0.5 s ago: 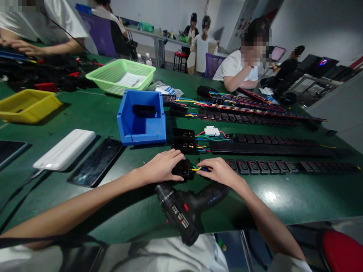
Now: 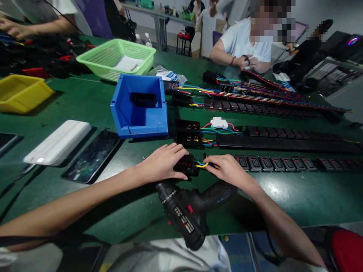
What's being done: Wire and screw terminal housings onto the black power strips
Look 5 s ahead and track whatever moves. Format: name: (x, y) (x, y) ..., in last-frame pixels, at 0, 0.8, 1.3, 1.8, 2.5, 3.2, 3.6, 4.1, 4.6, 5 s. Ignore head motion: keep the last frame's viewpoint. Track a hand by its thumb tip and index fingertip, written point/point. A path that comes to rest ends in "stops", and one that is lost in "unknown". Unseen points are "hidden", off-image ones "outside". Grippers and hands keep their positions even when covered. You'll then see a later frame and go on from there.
right hand: (207, 167)/(203, 165) (204, 170)/(202, 166) (206, 169)/(203, 166) (206, 168)/(204, 165) (207, 168)/(204, 165) (207, 168)/(204, 165) (204, 169)/(202, 162) (224, 155)/(228, 148) (194, 139)/(190, 138) (153, 145)/(146, 151)

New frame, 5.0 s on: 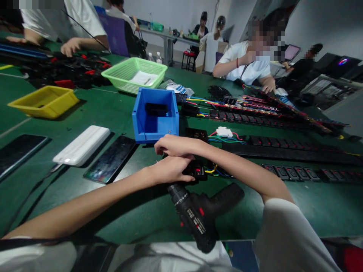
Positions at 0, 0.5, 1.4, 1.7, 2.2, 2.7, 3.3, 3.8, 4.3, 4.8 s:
black terminal housing: (194, 171) (193, 170) (196, 169) (195, 170) (194, 170) (195, 170) (196, 167) (194, 167) (194, 166) (196, 160)
bunch of yellow, green and blue power strip wires: (213, 171) (213, 171) (213, 171) (212, 170) (211, 166) (209, 168) (210, 165) (212, 163) stops
small brass terminal screw: hidden (182, 152) (201, 161) (197, 165) (197, 167) (198, 165) (196, 161) (197, 164) (196, 164) (197, 159)
left hand: (193, 179)/(195, 161) (193, 180)/(196, 159) (202, 164)/(202, 161) (197, 166)/(198, 163) (197, 168)/(199, 166) (198, 167)/(200, 165) (196, 165)/(197, 163) (197, 167)/(199, 165) (196, 165)/(199, 163) (195, 161)/(198, 158)
right hand: (167, 150)/(160, 156) (181, 149)/(174, 148) (205, 163)/(203, 162) (214, 174)/(214, 170) (212, 171)/(211, 170) (210, 171)/(213, 174) (210, 169)/(213, 173) (210, 172)/(210, 175) (210, 171)/(209, 174) (209, 169)/(210, 172)

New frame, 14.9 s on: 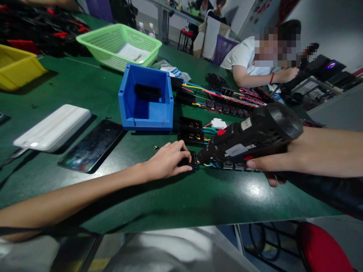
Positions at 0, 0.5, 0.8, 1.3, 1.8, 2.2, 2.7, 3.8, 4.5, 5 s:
black cordless drill: (258, 140) (254, 137) (252, 135) (251, 136) (252, 136) (251, 137) hidden (237, 168) (233, 169) (218, 213)
left hand: (192, 169)/(190, 162) (192, 169)/(189, 162) (192, 168)/(190, 162) (192, 169)/(189, 162) (192, 169)/(189, 162) (192, 169)/(189, 162) (192, 169)/(191, 159) (123, 140)/(109, 123) (162, 152)/(165, 144) (155, 149)/(158, 149)

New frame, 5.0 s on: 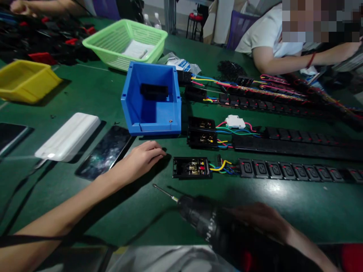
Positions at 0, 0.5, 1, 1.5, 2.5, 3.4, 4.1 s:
black cordless drill: (238, 240) (189, 229) (178, 224) stops
bunch of yellow, green and blue power strip wires: (220, 166) (220, 166) (220, 166) (217, 167) (219, 166) (218, 167) (210, 165)
small brass terminal screw: hidden (161, 148) (167, 153) (170, 161) (173, 168) (200, 164) (197, 162)
left hand: (163, 156)/(167, 156) (162, 148)/(163, 146) (170, 158)/(168, 151) (171, 165)/(174, 159) (171, 170)/(178, 163) (202, 167)/(206, 164) (202, 166)/(204, 165)
right hand: (244, 240)/(226, 219) (196, 224)/(183, 205) (189, 220)/(174, 203) (219, 173)/(216, 167) (223, 170)/(227, 165) (221, 174)/(217, 169) (217, 171)/(216, 172)

